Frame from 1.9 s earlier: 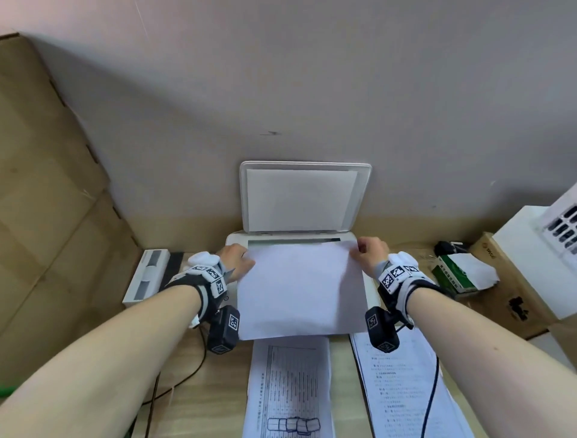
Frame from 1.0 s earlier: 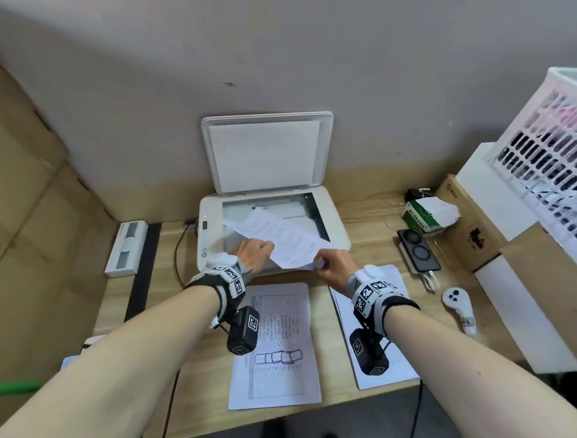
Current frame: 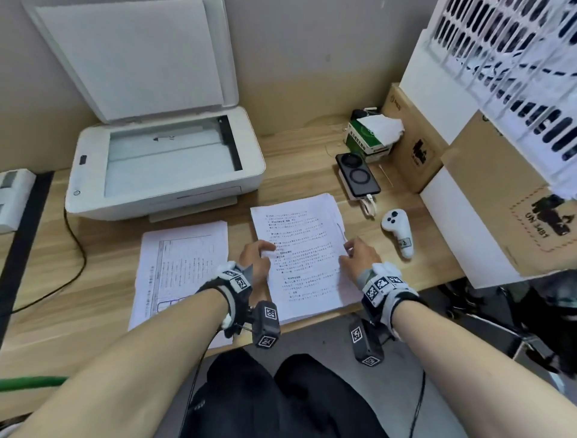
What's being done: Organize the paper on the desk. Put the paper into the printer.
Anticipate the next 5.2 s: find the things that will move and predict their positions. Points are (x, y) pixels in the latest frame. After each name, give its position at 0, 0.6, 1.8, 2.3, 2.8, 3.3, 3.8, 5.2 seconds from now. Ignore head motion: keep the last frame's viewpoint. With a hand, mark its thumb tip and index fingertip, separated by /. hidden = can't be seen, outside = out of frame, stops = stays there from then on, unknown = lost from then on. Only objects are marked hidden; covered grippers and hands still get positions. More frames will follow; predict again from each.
white printer scanner lid: (140, 56) (140, 56) (140, 56) (140, 56) (140, 56) (140, 56) (140, 56) (129, 45)
sheet with table and blue drawing: (180, 278) (180, 278) (180, 278) (165, 244) (166, 181) (159, 149) (158, 138) (119, 121)
left hand: (263, 265)/(274, 254) (215, 264)/(219, 252) (128, 290)/(141, 282) (122, 231)/(139, 227) (147, 201)/(148, 180) (141, 166)/(144, 153) (147, 167)/(146, 151) (68, 40)/(59, 4)
right hand: (341, 259)/(345, 252) (304, 256)/(311, 252) (213, 272)/(215, 278) (202, 220)/(198, 225) (192, 174)/(198, 156) (189, 153)/(203, 138) (190, 148)/(200, 132) (147, 40)/outside

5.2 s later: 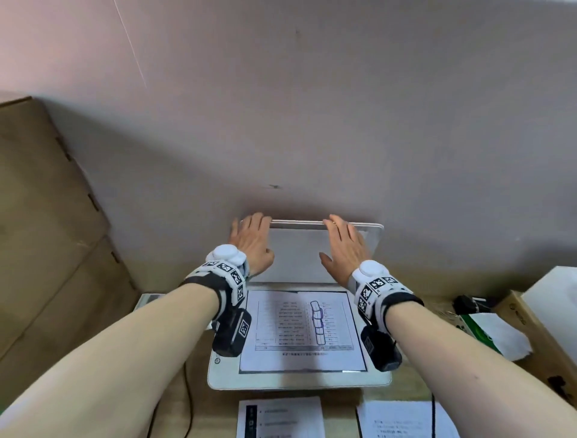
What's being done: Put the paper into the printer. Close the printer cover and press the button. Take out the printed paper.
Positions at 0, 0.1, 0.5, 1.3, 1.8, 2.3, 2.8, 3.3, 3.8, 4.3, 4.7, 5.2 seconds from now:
white printer scanner lid: (303, 252) (300, 257) (306, 303) (303, 330) (303, 330) (303, 330) (303, 330) (303, 330) (302, 328) (312, 276) (305, 249) (307, 245)
left hand: (266, 251)/(267, 224) (263, 253)/(265, 231) (267, 328)/(263, 317) (213, 359)/(203, 337) (218, 335)/(211, 333) (219, 334)/(219, 334) (219, 334)/(215, 334) (252, 377)/(261, 338) (247, 379)/(261, 342) (254, 280)/(266, 269) (257, 257)/(274, 222) (269, 366)/(265, 332)
right hand: (321, 255)/(328, 222) (313, 261)/(321, 228) (295, 329)/(302, 310) (252, 347)/(263, 316) (251, 347)/(262, 317) (253, 347)/(263, 317) (253, 347)/(262, 317) (283, 372)/(288, 337) (327, 382)/(328, 359) (329, 271)/(340, 262) (326, 243)/(331, 221) (324, 363)/(329, 350)

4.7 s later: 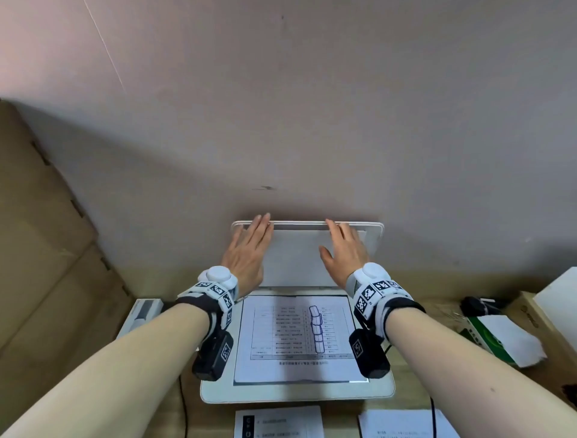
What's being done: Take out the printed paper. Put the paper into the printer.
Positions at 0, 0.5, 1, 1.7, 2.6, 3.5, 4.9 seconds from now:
sheet with table and blue drawing: (298, 338) (298, 337) (296, 367) (297, 365) (300, 375) (297, 348) (298, 340)
left hand: (250, 264)/(268, 226) (265, 377)/(262, 340) (246, 419)/(259, 377) (237, 344)/(228, 355) (242, 335)/(241, 337) (272, 341)/(256, 318) (266, 250)/(271, 227)
right hand: (323, 247)/(328, 224) (322, 374)/(329, 359) (338, 421)/(330, 388) (349, 357)/(367, 371) (354, 326)/(356, 323) (324, 335)/(333, 316) (337, 280)/(339, 257)

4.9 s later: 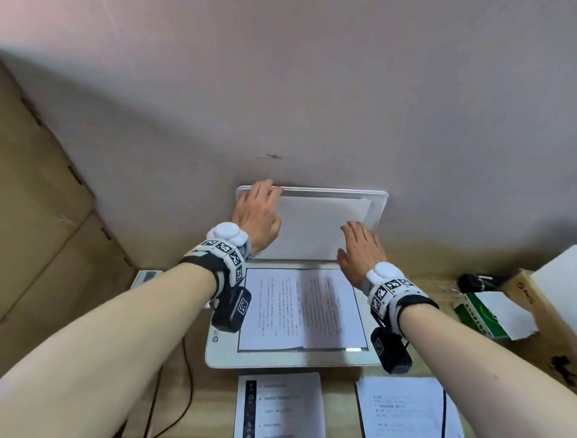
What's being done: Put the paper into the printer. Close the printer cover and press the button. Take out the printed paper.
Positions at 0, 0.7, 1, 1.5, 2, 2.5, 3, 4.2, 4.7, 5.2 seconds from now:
white printer scanner lid: (308, 224) (299, 266) (306, 297) (307, 308) (307, 308) (307, 308) (307, 308) (308, 278) (307, 235) (309, 226)
left hand: (272, 220)/(276, 196) (271, 289)/(265, 283) (279, 348)/(268, 299) (229, 328)/(220, 302) (218, 308)/(220, 307) (218, 308)/(221, 300) (218, 312)/(218, 303) (242, 306)/(260, 292) (245, 251)/(256, 206) (246, 245)/(253, 209)
right hand: (342, 252)/(345, 229) (309, 290)/(313, 270) (296, 348)/(306, 303) (272, 321)/(280, 297) (261, 322)/(270, 296) (261, 322)/(270, 295) (262, 322)/(270, 297) (328, 304)/(322, 293) (318, 252)/(322, 210) (316, 247)/(318, 210)

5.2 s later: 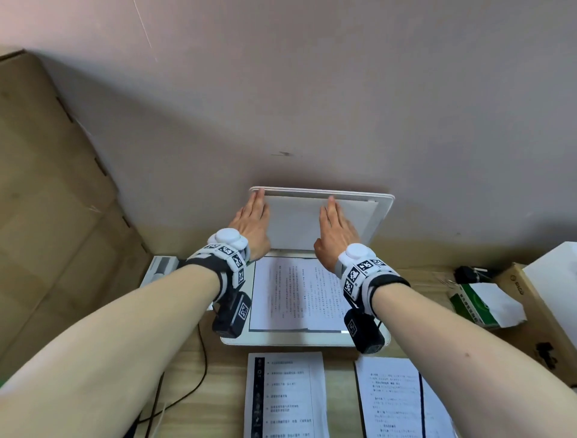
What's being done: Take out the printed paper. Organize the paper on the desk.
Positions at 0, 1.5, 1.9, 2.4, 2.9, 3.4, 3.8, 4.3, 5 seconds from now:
sheet with table and blue drawing: (301, 294) (325, 316) (347, 320) (377, 347) (408, 387) (400, 425) (403, 430) (398, 433) (413, 435)
left hand: (259, 237)/(266, 203) (296, 348)/(324, 338) (353, 362)/(356, 366) (404, 401)/(402, 405) (387, 417)/(406, 436) (380, 428)/outside (374, 427)/(377, 433) (361, 432)/outside (336, 410)/(339, 416)
right hand: (323, 240)/(325, 205) (380, 359)/(383, 363) (419, 359)/(418, 389) (440, 392)/(437, 393) (457, 422)/(489, 409) outside outside outside (396, 424)/(401, 423)

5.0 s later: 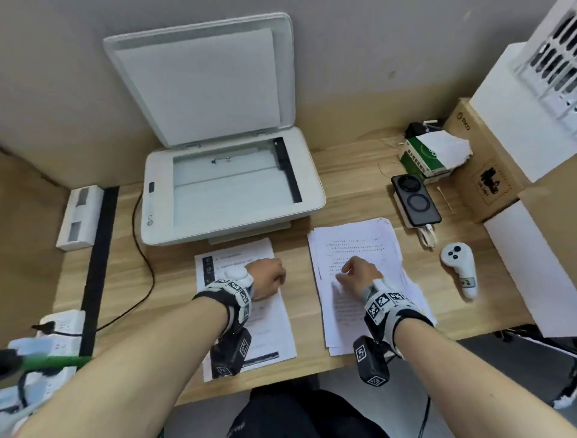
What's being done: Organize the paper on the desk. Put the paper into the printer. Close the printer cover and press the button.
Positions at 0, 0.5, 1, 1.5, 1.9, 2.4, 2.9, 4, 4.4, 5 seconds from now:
white printer scanner lid: (206, 83) (206, 83) (206, 83) (206, 83) (206, 83) (206, 83) (206, 83) (200, 125) (226, 168) (230, 178)
printed sheet with black stripe: (245, 309) (233, 307) (231, 312) (207, 248) (220, 218) (224, 183) (226, 182) (206, 176) hidden hidden
left hand: (274, 277)/(280, 282) (199, 329)/(213, 323) (193, 300)/(209, 294) (169, 241)/(191, 231) (193, 238)/(194, 215) (202, 202)/(200, 183) (201, 200)/(201, 181) (155, 135)/(161, 123) (193, 216)/(188, 181) (144, 220)/(142, 198)
right hand: (338, 275)/(343, 274) (262, 298)/(272, 303) (253, 297)/(261, 296) (232, 209)/(224, 213) (247, 212)/(252, 209) (245, 175)/(254, 158) (245, 174)/(253, 157) (203, 128)/(207, 100) (223, 213)/(225, 173) (190, 200)/(192, 178)

